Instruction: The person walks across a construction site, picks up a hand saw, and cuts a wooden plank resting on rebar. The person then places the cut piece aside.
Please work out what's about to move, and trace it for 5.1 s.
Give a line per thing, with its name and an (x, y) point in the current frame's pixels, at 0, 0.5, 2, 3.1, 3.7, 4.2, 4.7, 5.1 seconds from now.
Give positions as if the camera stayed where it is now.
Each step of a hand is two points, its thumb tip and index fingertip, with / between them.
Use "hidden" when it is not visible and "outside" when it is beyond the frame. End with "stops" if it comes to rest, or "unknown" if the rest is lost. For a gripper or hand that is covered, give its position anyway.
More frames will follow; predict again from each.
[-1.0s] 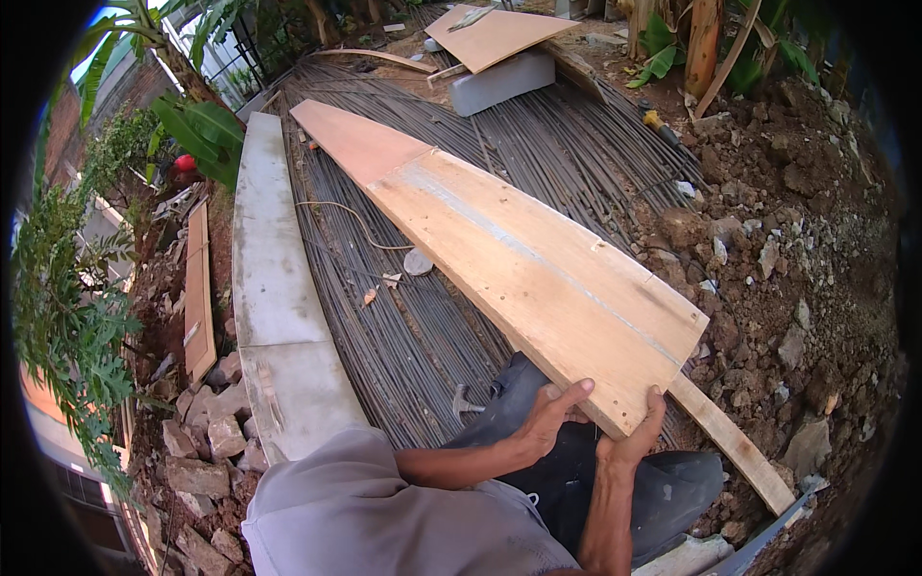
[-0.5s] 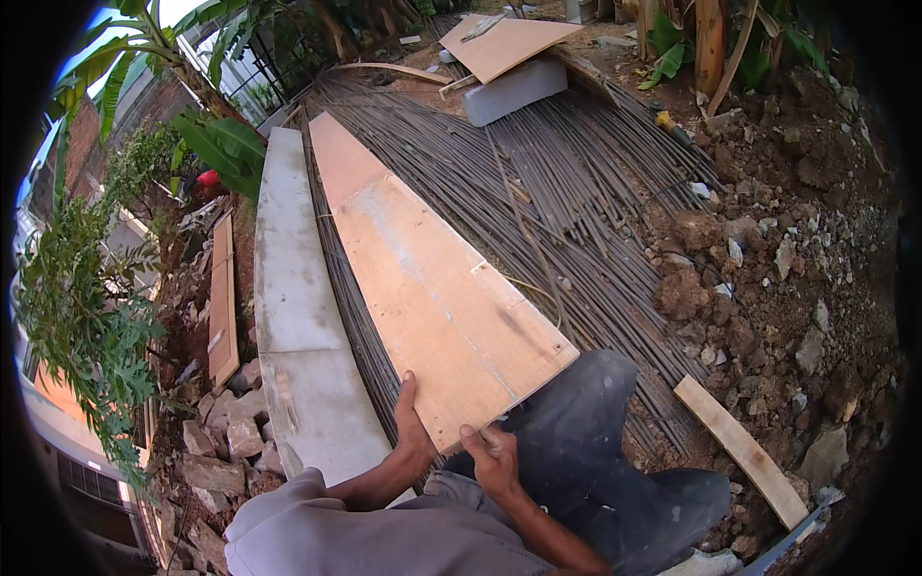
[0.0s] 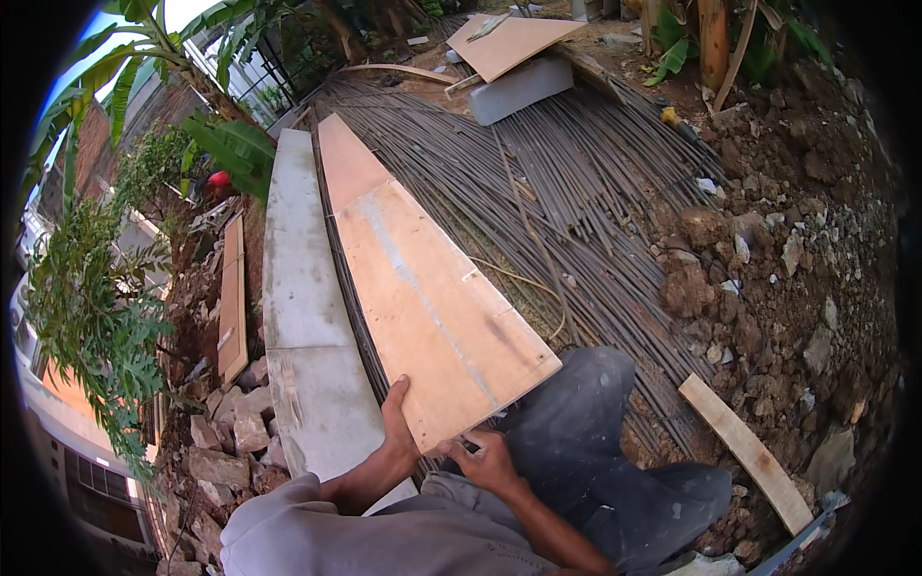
left hand: (403, 377)/(433, 373) (405, 385)/(431, 383) (491, 423)/(483, 401) (549, 457)/(557, 416) (550, 455)/(559, 415) (546, 444)/(562, 417) (565, 455)/(582, 415) (566, 454)/(580, 414)
right hand: (440, 444)/(446, 435) (438, 454)/(443, 447) (654, 415)/(659, 410) (635, 440)/(636, 432) (634, 441)/(634, 430) (630, 448)/(630, 445) (628, 465)/(628, 451) (621, 468)/(623, 461)

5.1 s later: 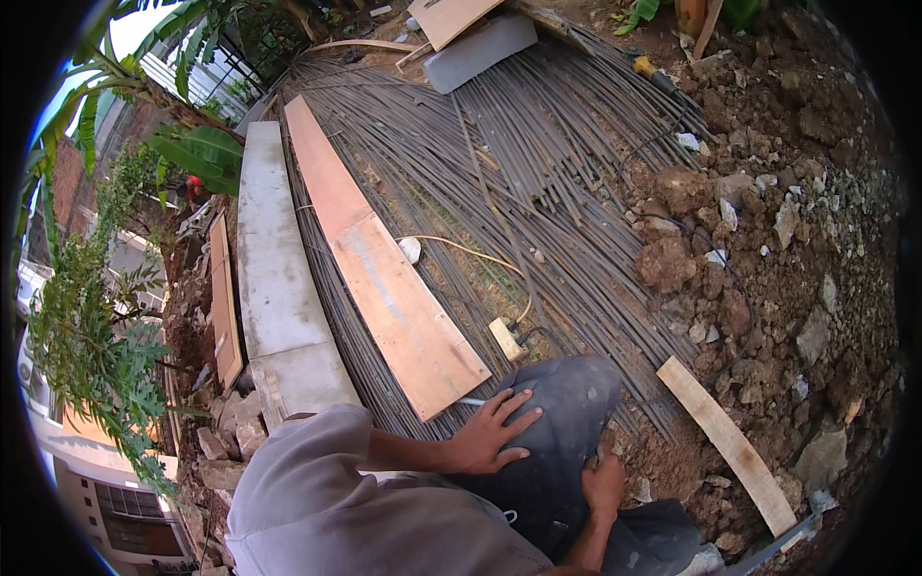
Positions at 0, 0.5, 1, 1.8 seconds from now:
left hand: (525, 453)/(538, 412) (447, 488)/(461, 436) (366, 522)/(382, 480) (306, 439)/(313, 448)
right hand: (590, 461)/(593, 453) (517, 482)/(517, 475) (572, 562)/(567, 562) (720, 447)/(708, 448)

